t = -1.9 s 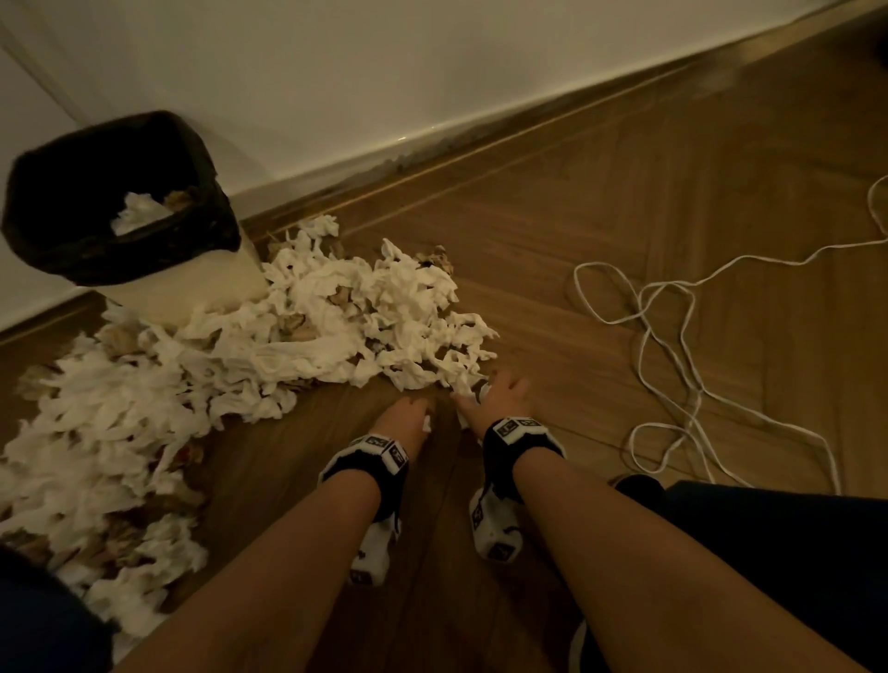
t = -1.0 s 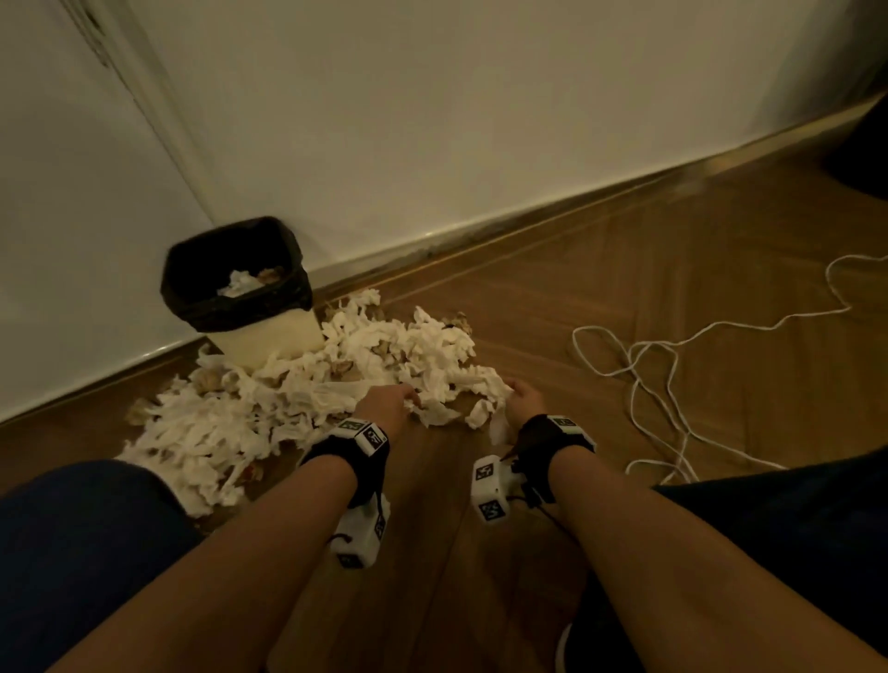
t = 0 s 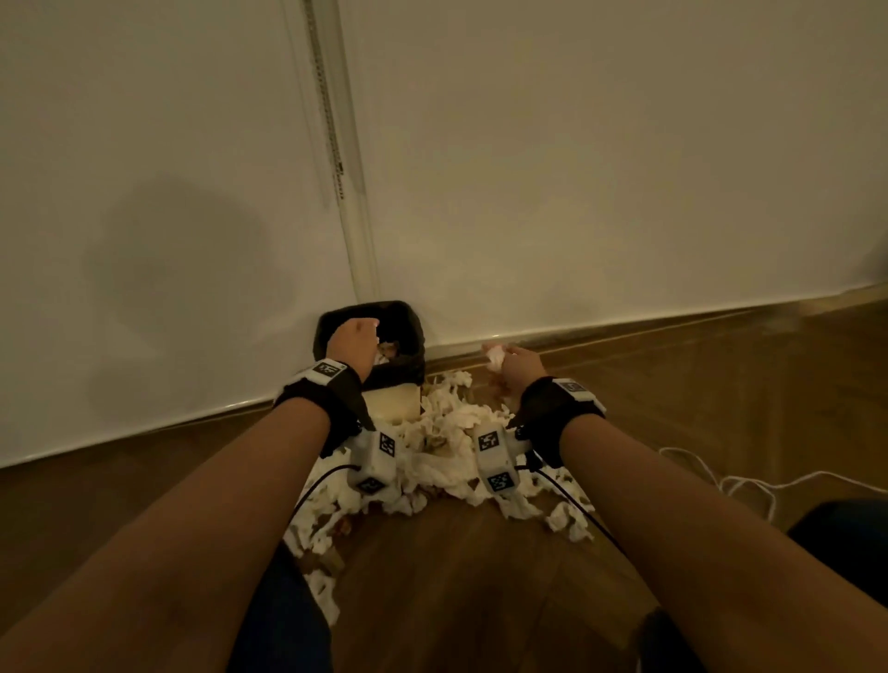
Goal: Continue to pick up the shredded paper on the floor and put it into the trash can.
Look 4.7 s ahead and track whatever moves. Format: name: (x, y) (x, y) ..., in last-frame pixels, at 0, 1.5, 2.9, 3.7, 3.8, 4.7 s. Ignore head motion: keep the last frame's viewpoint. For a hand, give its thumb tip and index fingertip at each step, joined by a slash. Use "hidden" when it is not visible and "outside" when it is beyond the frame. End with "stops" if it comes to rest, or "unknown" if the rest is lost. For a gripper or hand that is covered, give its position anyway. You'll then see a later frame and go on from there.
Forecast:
white paper scraps: hidden hidden (521, 508) (495, 471) (495, 468) (473, 449)
white paper strip: hidden hidden (562, 516) (527, 537) (527, 537) (539, 551)
left hand: (368, 322)/(378, 326) (476, 373)/(491, 371) (524, 510)/(512, 507) (500, 463)/(498, 468) (495, 468)/(499, 466) (474, 451)/(475, 436)
right hand: (494, 353)/(482, 352) (542, 354)/(522, 366) (563, 516)/(565, 520) (576, 482)/(569, 503) (554, 496)/(560, 503) (538, 529)/(537, 533)

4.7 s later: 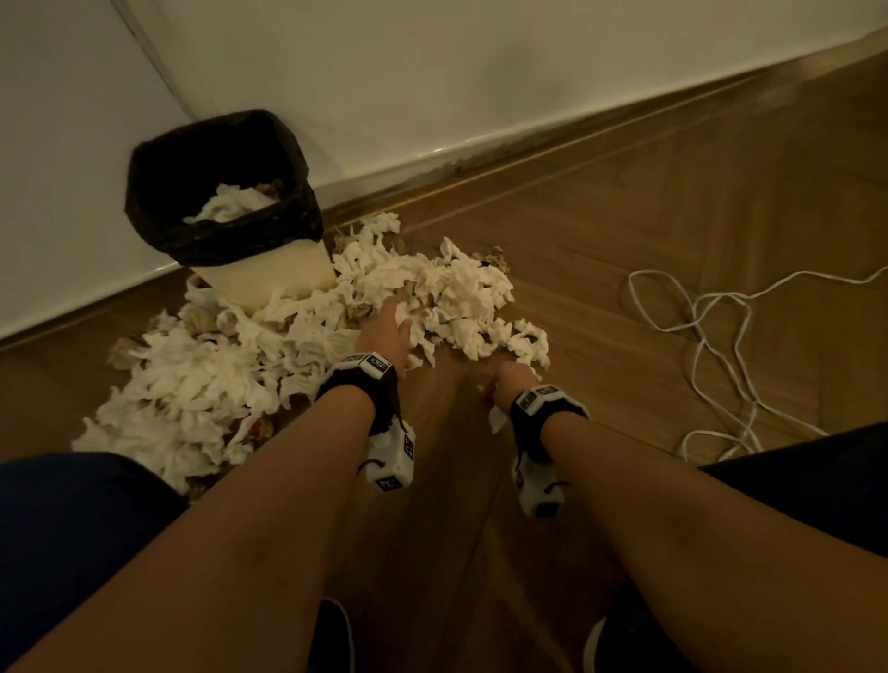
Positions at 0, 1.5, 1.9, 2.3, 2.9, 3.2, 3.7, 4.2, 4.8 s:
small white paper wad: hidden hidden hidden hidden (524, 337) (521, 348) (516, 357) (527, 363) hidden
left hand: (406, 319)/(406, 298) (162, 162)/(166, 144) (121, 155)/(179, 187) (309, 160)/(331, 172) (477, 333)/(491, 324) (483, 375)/(484, 361) (464, 361)/(467, 362) (453, 357)/(474, 350) (455, 295)/(448, 339)
right hand: (494, 392)/(493, 394) (267, 165)/(249, 146) (282, 117)/(286, 140) (456, 185)/(440, 201) (517, 356)/(546, 322) (514, 372)/(527, 320) (515, 369)/(518, 344) (534, 366)/(524, 360) (516, 326)/(530, 361)

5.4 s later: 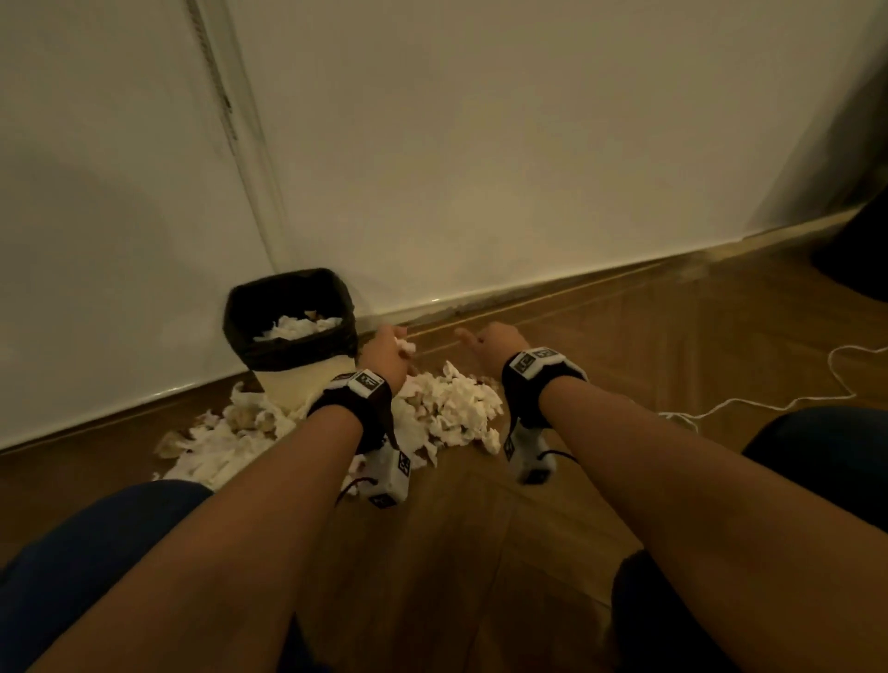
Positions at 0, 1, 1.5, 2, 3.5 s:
twisted white paper piece: (405, 347) (281, 303) (257, 325) stops
left hand: (398, 348)/(401, 334) (269, 298)/(268, 289) (295, 294)/(299, 278) (417, 381)/(427, 383) (431, 459)/(428, 434)
right hand: (457, 333)/(483, 362) (320, 303)/(322, 300) (351, 304)/(355, 306) (482, 353)/(484, 362) (475, 455)/(474, 446)

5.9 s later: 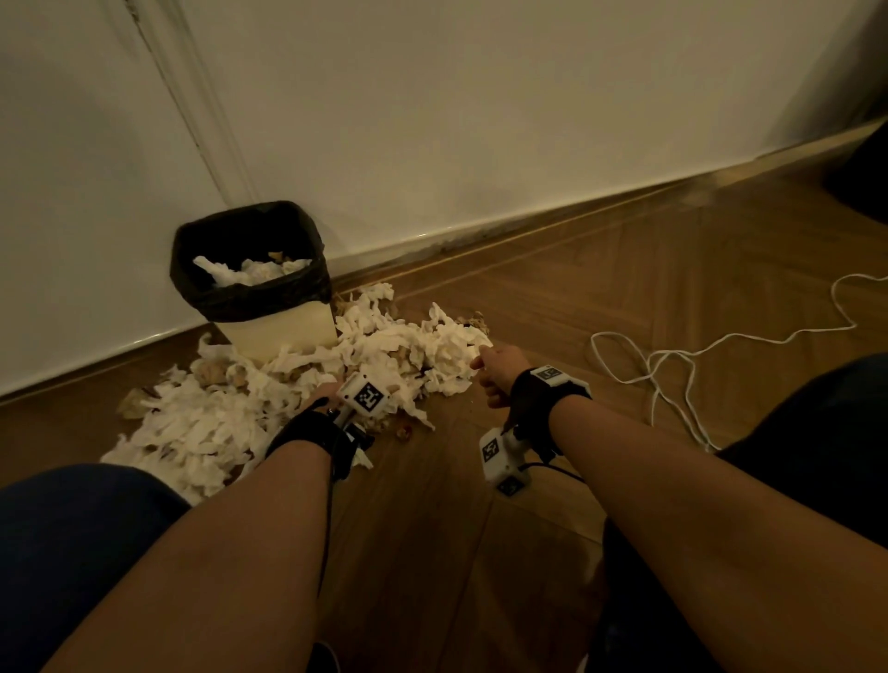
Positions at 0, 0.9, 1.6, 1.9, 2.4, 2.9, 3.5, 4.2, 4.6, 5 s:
crumpled white tissue: hidden hidden (193, 185) (253, 256) (253, 266) stops
small white paper scrap: hidden (426, 313) (266, 194) hidden hidden hidden hidden hidden hidden hidden
red scrap with white paper: (404, 432) (404, 432) (404, 432) (404, 432) (404, 432) (404, 432) (411, 421) (419, 407) (444, 382) hidden
right hand: (482, 346)/(471, 369) (422, 327)/(407, 326) (263, 199)/(270, 191) (291, 242)/(279, 228) (427, 283)/(414, 278) (427, 424)/(423, 418) (394, 435)/(427, 392) (421, 399)/(439, 423) (463, 387)/(442, 381) (456, 343)/(457, 358)

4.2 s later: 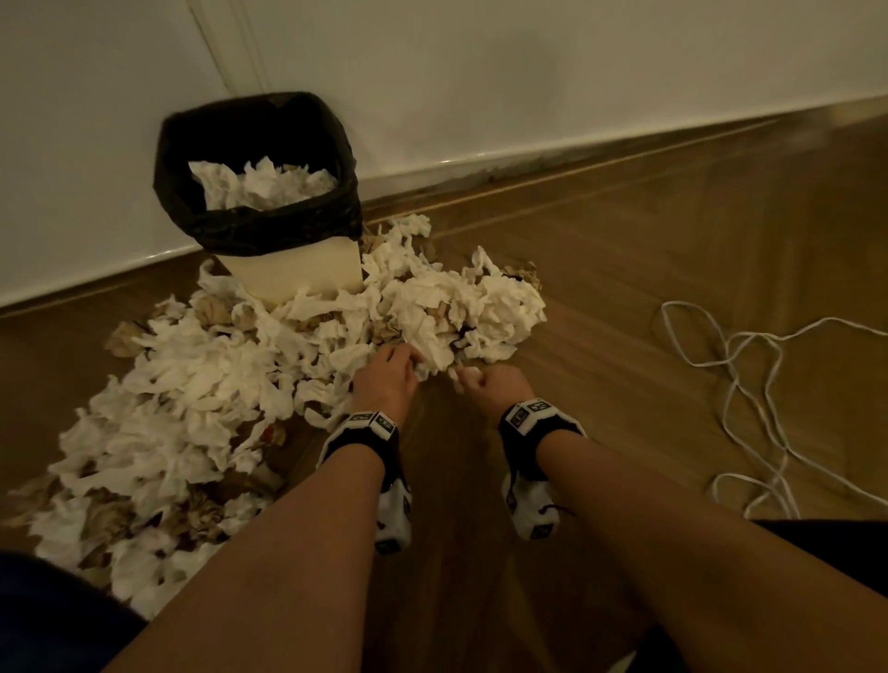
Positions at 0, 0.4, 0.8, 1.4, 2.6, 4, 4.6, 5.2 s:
crumpled brown paper: hidden hidden hidden hidden (225, 150) (278, 165) stops
red scrap with white paper: (458, 376) (492, 350) hidden hidden (316, 143) (307, 168) stops
crumpled white paper bunch: hidden hidden hidden hidden hidden hidden (414, 372) (399, 362)
left hand: (409, 365)/(416, 359) (411, 356)/(420, 351) (415, 347)/(413, 333) (326, 193)/(346, 187) (202, 123)/(179, 107) (455, 384)/(451, 367) (436, 403)/(414, 376) (392, 343)/(383, 364)
right hand: (462, 367)/(482, 399) (517, 361)/(491, 351) (519, 310)/(514, 327) (458, 125)/(467, 213) (309, 135)/(319, 115) (530, 348)/(510, 357) (514, 369)/(498, 375) (506, 372)/(496, 382)

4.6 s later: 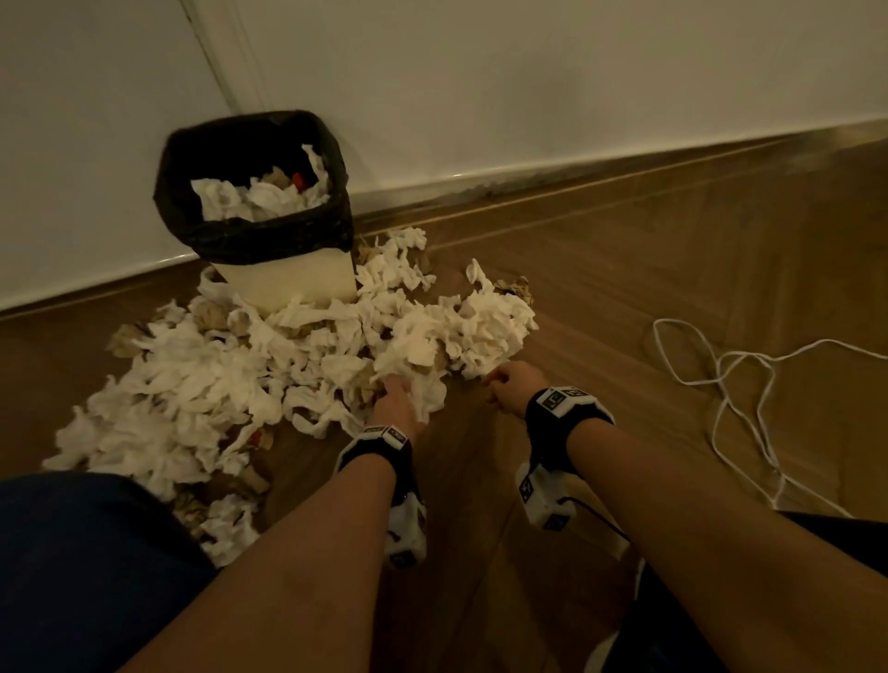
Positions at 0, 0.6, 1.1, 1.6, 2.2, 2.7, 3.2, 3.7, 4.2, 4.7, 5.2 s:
crumpled white paper bunch: (402, 382) (386, 371) (380, 380) (371, 395) (374, 385) (356, 365) (292, 273) (218, 166) (278, 186) stops
small grayish scrap: hidden hidden hidden hidden hidden hidden (353, 198) (320, 148) hidden hidden hidden
left hand: (421, 413)/(402, 386) (379, 353)/(371, 373) (370, 366)/(373, 371) (393, 391)/(375, 392) (365, 369)/(397, 379) (339, 367)/(354, 354) (142, 185)/(179, 170) (212, 155)/(194, 150) (227, 162)/(230, 147) (405, 357)/(422, 361) (413, 420)/(418, 405)
right hand: (499, 381)/(484, 388) (491, 384)/(482, 394) (469, 394)/(468, 387) (448, 394)/(431, 372) (501, 422)/(504, 422) (517, 389)/(513, 378) (355, 188)/(352, 195) (317, 154)/(320, 157) (394, 218)/(389, 207) (490, 355)/(479, 357) (484, 373)/(474, 377)

